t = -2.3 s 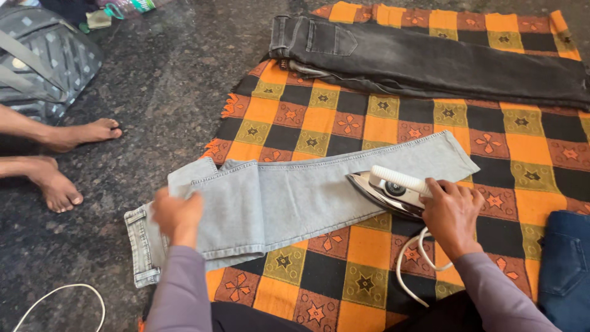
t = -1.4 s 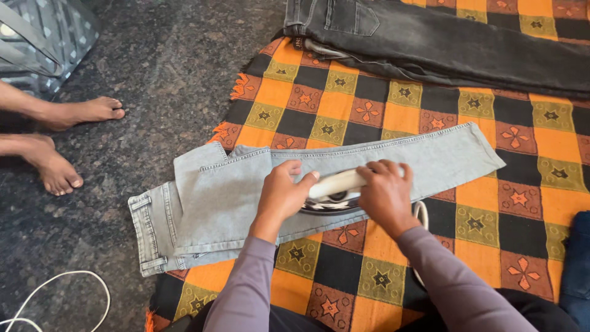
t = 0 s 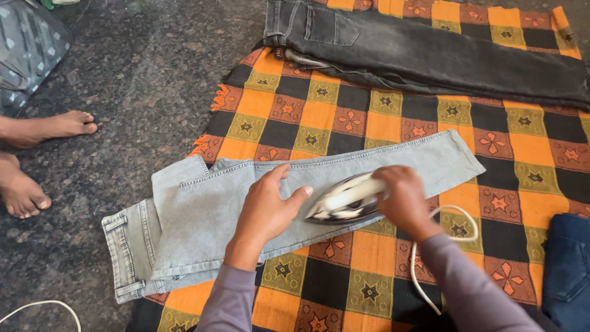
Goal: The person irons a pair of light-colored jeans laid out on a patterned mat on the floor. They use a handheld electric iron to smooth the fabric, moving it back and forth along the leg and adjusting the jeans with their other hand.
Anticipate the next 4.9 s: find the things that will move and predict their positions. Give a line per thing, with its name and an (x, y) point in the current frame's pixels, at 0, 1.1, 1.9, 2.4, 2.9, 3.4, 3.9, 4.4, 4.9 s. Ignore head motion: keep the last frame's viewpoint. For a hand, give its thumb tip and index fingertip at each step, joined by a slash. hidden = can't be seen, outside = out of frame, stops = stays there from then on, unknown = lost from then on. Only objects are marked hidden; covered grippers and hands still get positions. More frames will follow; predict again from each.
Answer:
white electric iron: (352, 198) (329, 208) (334, 207) (340, 203) (335, 200) (341, 197) (389, 176) (448, 160) (424, 177)
light blue jeans: (297, 198) (297, 198) (303, 187) (303, 187) (273, 213) stops
left hand: (308, 190)/(286, 165) (314, 231)/(309, 195) (308, 220)/(312, 202) (314, 217)/(311, 199) (272, 185)/(259, 175) (294, 217)/(277, 206) (299, 208)/(282, 204) (288, 195)/(267, 197) (291, 192)/(272, 193)
right hand: (382, 192)/(374, 177) (411, 201)/(413, 211) (471, 176)/(483, 172) (479, 161)/(501, 157) (323, 227)/(328, 196) (294, 202)/(314, 195) (355, 166)/(367, 170) (415, 152)/(428, 154) (386, 166)/(402, 171)

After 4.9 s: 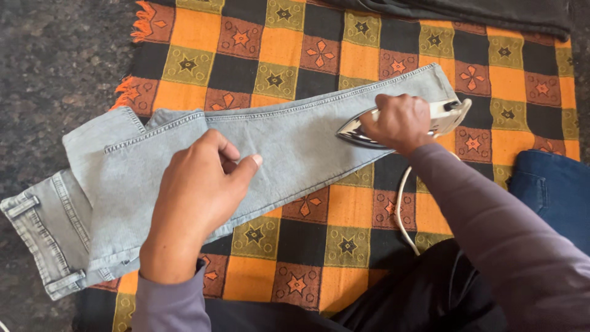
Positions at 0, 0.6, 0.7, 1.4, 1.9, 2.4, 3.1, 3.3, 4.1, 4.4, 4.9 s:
white electric iron: (406, 123) (374, 145) (373, 147) (318, 165) (268, 171) (259, 170) (273, 211) (270, 210) (262, 204) (264, 207) (268, 219)
light blue jeans: (267, 157) (267, 157) (267, 157) (267, 157) (267, 157) (267, 157) (267, 157) (215, 199) (193, 211) (177, 229) (205, 207)
left hand: (256, 162)/(230, 162) (223, 146)/(200, 157) (226, 142)/(201, 157) (251, 138)/(238, 145) (185, 131)/(181, 142) (177, 140)/(168, 144) (226, 178)/(179, 161) (204, 182)/(184, 165) (51, 181)/(33, 174) (134, 216)/outside (128, 237)/(64, 212)
right hand: (365, 111)/(382, 115) (338, 149)/(352, 128) (341, 150)/(354, 131) (288, 167)/(298, 147) (236, 163)/(252, 150) (226, 157)/(246, 149) (247, 200)/(265, 195) (243, 198)/(262, 193) (235, 191)/(256, 185) (237, 204)/(249, 190) (245, 230)/(253, 198)

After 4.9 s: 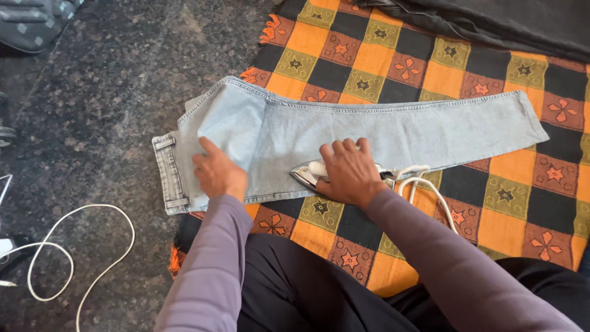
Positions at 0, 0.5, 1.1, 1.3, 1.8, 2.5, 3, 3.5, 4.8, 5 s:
white electric iron: (339, 178) (343, 180) (319, 175) (324, 173) (394, 150) (458, 139) (486, 145) (439, 156) (422, 148) (456, 138)
light blue jeans: (300, 148) (305, 146) (297, 144) (300, 143) (315, 151) stops
left hand: (231, 170)/(199, 139) (189, 126)/(164, 114) (199, 136)/(162, 125) (213, 120)/(178, 106) (320, 174)/(332, 155) (313, 197)/(333, 165) (312, 192)/(329, 164) (312, 204)/(323, 167) (324, 215)/(318, 169) (326, 215)/(318, 169)
right hand: (319, 182)/(331, 159) (348, 182)/(342, 167) (319, 176)/(316, 162) (327, 173)/(323, 157) (397, 146)/(403, 130) (482, 136)/(478, 123) (510, 154)/(501, 124) (428, 159)/(432, 127) (392, 152)/(424, 125) (428, 135)/(466, 113)

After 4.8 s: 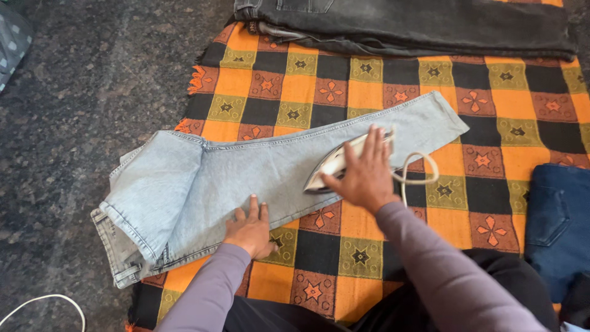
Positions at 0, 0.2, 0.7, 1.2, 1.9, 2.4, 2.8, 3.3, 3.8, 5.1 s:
white electric iron: (350, 163) (381, 146) (426, 131) (391, 155) (327, 179) (329, 164) (333, 161) (360, 148) (420, 133) (451, 148)
left hand: (275, 249)/(262, 203) (276, 249)/(263, 203) (287, 250)/(262, 202) (286, 250)/(261, 202) (285, 252)/(262, 201) (283, 248)/(263, 198) (283, 245)/(263, 199) (283, 248)/(263, 202) (282, 247)/(263, 200) (279, 196)/(244, 166)
right hand: (323, 173)/(349, 140) (354, 149)/(386, 121) (399, 124)/(431, 113) (359, 156)/(391, 136) (292, 178)/(323, 168) (298, 161)/(325, 149) (303, 152)/(328, 148) (329, 141)/(352, 139) (396, 111)/(421, 113) (453, 111)/(476, 125)

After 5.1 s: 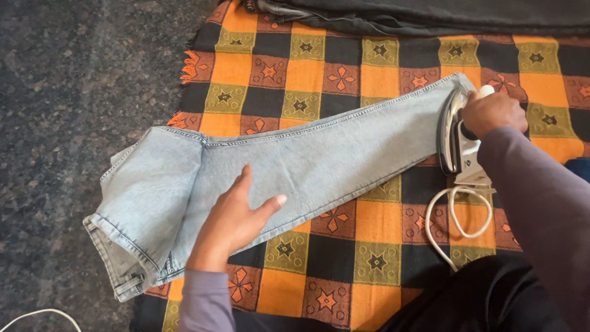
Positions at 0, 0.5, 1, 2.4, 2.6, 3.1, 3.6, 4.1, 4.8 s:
white electric iron: (466, 134) (454, 128) (435, 135) (333, 165) (333, 158) (329, 153) (383, 142) (457, 133) (433, 141)
left hand: (283, 201)/(241, 165) (295, 178)/(260, 140) (296, 177)/(262, 138) (287, 179)/(255, 136) (285, 178)/(255, 136) (282, 180)/(252, 140) (275, 180)/(254, 145) (271, 175)/(252, 141) (278, 174)/(258, 139)
right hand: (471, 93)/(494, 108) (454, 90)/(474, 104) (410, 132)/(421, 121) (304, 159)/(324, 153) (303, 147)/(327, 143) (303, 138)/(327, 135) (361, 123)/(383, 122) (455, 102)/(481, 109) (415, 117)/(438, 119)

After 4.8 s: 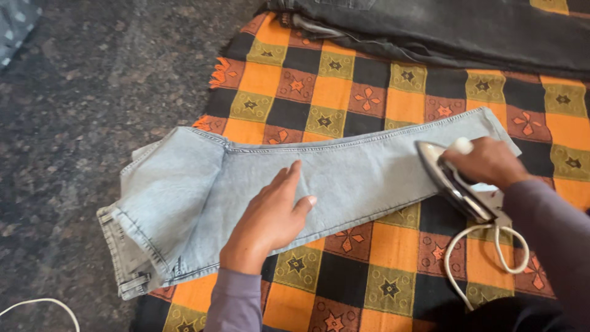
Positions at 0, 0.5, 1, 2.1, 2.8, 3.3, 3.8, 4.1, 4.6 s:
white electric iron: (463, 181) (357, 205) (349, 198) (344, 220) (331, 212) (323, 194) (322, 182) (322, 196) (381, 187)
left hand: (312, 199)/(294, 162) (308, 200)/(289, 161) (306, 199)/(286, 160) (265, 158)/(244, 137) (268, 160)/(247, 142) (276, 159)/(254, 142) (268, 161)/(247, 146) (272, 168)/(251, 153) (275, 173)/(249, 154)
right hand: (446, 155)/(469, 159) (325, 203)/(341, 194) (317, 193)/(335, 184) (321, 231)/(329, 218) (299, 208)/(317, 199) (292, 180)/(316, 175) (296, 167)/(319, 163) (293, 192)/(310, 182) (363, 172)/(382, 165)

